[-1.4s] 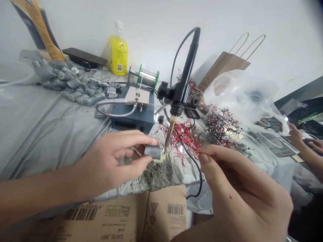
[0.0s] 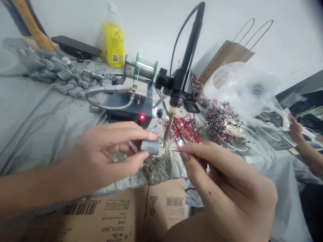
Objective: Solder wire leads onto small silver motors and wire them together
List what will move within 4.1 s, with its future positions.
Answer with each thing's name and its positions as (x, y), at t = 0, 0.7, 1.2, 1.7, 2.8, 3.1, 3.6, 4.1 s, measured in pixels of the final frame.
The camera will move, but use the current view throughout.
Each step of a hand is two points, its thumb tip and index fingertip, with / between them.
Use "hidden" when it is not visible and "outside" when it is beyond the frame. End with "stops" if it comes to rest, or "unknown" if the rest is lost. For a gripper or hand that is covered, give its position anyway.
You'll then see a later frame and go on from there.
red and black wire lead: (178, 151) (183, 144) (175, 146) stops
left hand: (140, 149)/(157, 143) (142, 147)/(158, 139) (143, 147)/(158, 138) (143, 145)/(159, 138) (143, 148)/(156, 137) (144, 149)/(155, 137) stops

